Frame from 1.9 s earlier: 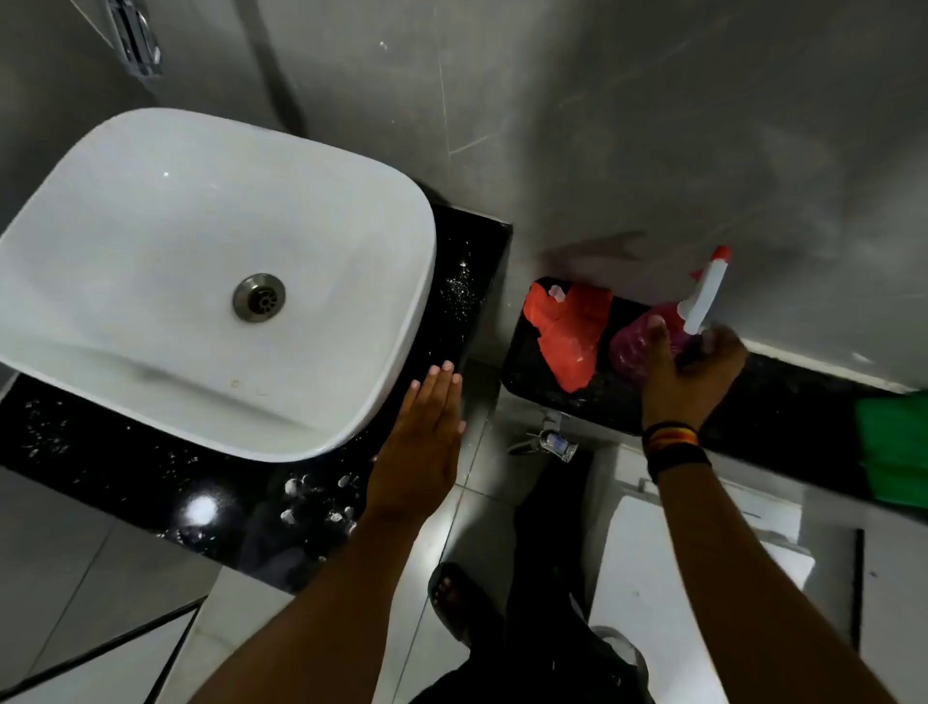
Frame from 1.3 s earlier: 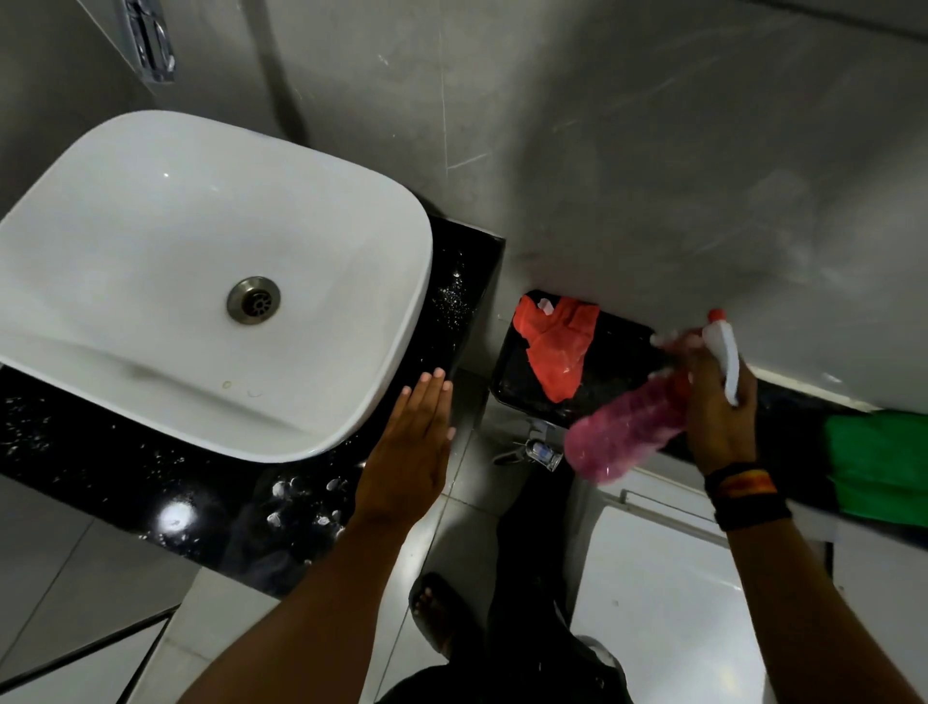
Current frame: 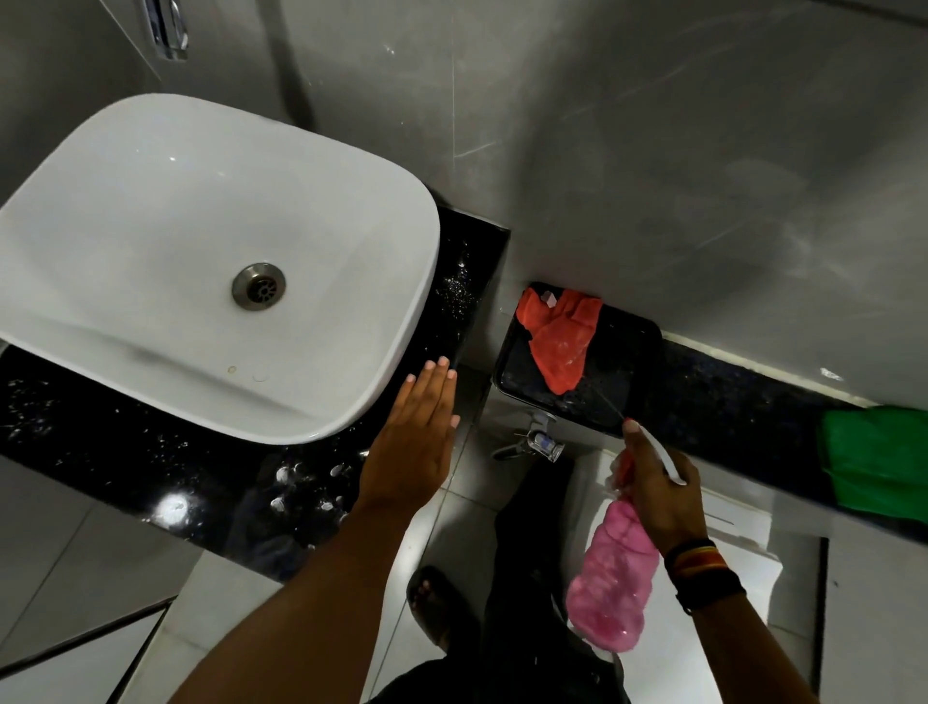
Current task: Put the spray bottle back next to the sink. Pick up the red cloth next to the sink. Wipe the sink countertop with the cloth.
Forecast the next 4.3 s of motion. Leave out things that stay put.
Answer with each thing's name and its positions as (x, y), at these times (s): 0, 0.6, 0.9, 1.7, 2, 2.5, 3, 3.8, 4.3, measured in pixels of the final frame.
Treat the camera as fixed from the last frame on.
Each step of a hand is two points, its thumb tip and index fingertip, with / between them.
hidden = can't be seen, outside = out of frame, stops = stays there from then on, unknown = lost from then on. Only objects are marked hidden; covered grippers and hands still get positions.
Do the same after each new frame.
pink spray bottle: (619, 556) (622, 540) (615, 576) (629, 478) (639, 357) (650, 349) stops
red cloth: (560, 335) (560, 335) (560, 335) (560, 335) (560, 335) (560, 335) (554, 327) (479, 229) (485, 223)
right hand: (633, 423)/(618, 468) (644, 421)/(622, 461) (615, 432)/(604, 479) (668, 368)/(638, 389) (660, 298)/(670, 299) (595, 380)/(596, 387) (558, 339)/(564, 350) (457, 287)/(462, 273) (453, 271)/(440, 227)

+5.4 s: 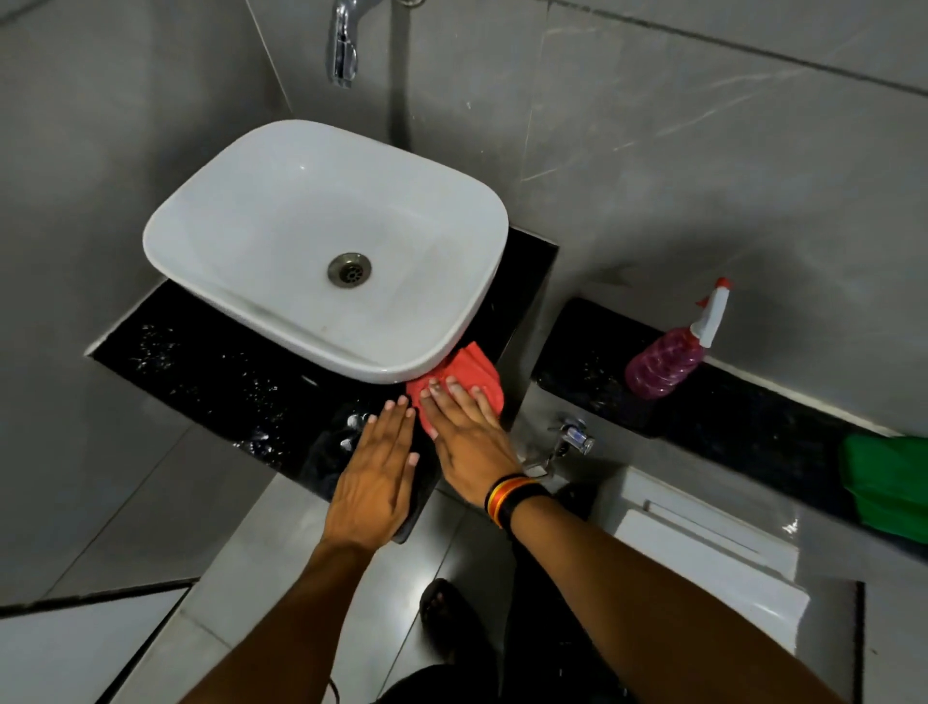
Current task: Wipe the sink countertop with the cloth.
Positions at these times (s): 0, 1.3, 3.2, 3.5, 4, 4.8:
red cloth: (460, 383) (366, 435) (334, 452) (356, 472) (379, 480) (473, 358)
left hand: (412, 453)/(409, 409) (387, 458)/(392, 410) (363, 439)/(282, 462) (363, 472)/(310, 485) (326, 427)/(340, 384) (422, 437)/(440, 394)
right hand: (437, 429)/(428, 387) (402, 458)/(429, 415) (418, 448)/(437, 417) (428, 443)/(441, 411) (345, 467)/(402, 439) (480, 340)/(509, 314)

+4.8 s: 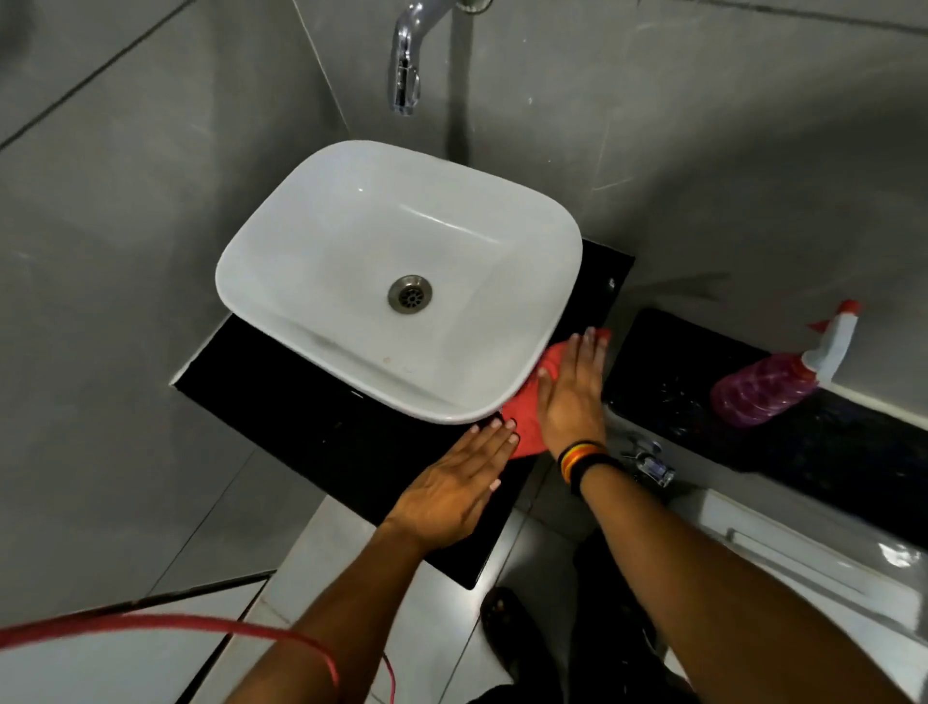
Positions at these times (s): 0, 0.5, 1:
red cloth: (542, 395) (582, 306) (634, 370)
right hand: (548, 369)/(579, 339) (595, 283)/(619, 264) (644, 353)/(650, 318)

